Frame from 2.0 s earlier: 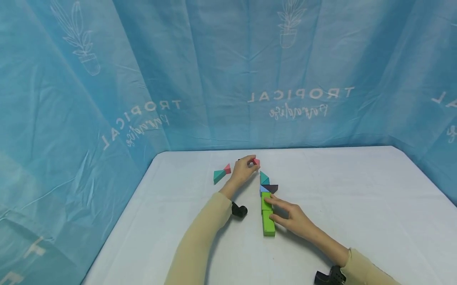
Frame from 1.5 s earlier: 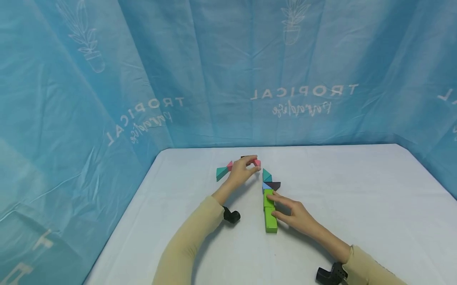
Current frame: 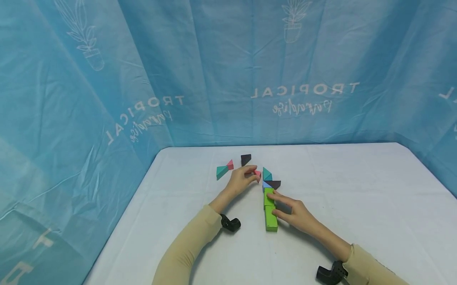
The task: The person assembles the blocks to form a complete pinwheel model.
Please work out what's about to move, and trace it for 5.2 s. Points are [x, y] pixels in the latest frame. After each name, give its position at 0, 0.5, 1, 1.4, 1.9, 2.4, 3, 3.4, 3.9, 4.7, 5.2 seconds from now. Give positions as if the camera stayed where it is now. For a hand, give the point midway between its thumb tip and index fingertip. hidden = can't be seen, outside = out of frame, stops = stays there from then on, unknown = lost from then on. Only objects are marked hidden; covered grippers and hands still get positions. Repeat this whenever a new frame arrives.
teal triangular block: [221, 171] [221, 171] [221, 171] [221, 171] [221, 171] [221, 170] [220, 168] [228, 166] [247, 174] [250, 179] [253, 179]
left hand: [253, 171] [254, 171] [254, 172] [252, 171] [223, 154] [215, 167] [214, 165] [223, 162] [244, 170] [244, 175] [247, 175]

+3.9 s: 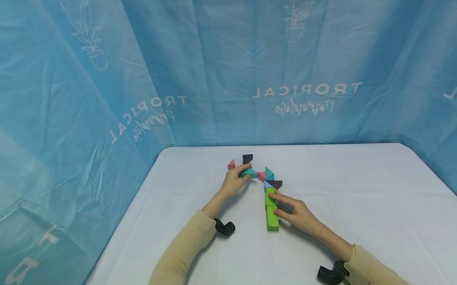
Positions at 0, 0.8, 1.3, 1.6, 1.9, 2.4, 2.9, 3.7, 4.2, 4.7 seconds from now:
teal triangular block: [249, 173] [251, 179] [255, 179] stops
left hand: [245, 169] [246, 174] [249, 175] [250, 175] [251, 175] [246, 169] [228, 157] [231, 161] stops

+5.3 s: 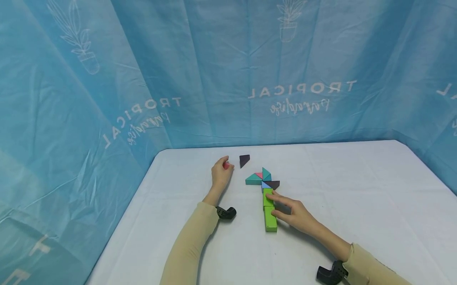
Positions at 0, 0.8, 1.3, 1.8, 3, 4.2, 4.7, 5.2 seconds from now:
small pink triangular block: [226, 165] [224, 165] [223, 164] [222, 163] [257, 175] [253, 187] [256, 185] [257, 185]
left hand: [226, 161] [219, 159] [218, 163] [217, 163] [251, 174] [247, 184] [249, 183] [249, 173]

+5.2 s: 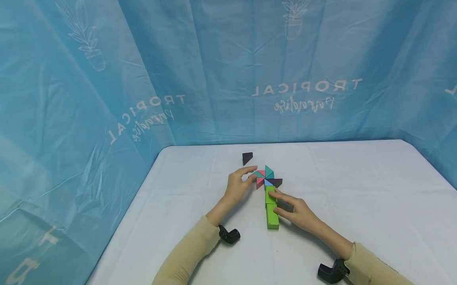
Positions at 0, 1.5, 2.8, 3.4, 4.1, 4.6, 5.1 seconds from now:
dark brown triangular block: [246, 158] [248, 158] [255, 152] [260, 169] [259, 186] [260, 190] [260, 191]
left hand: [252, 171] [242, 158] [250, 152] [253, 171] [254, 187] [255, 193] [250, 190]

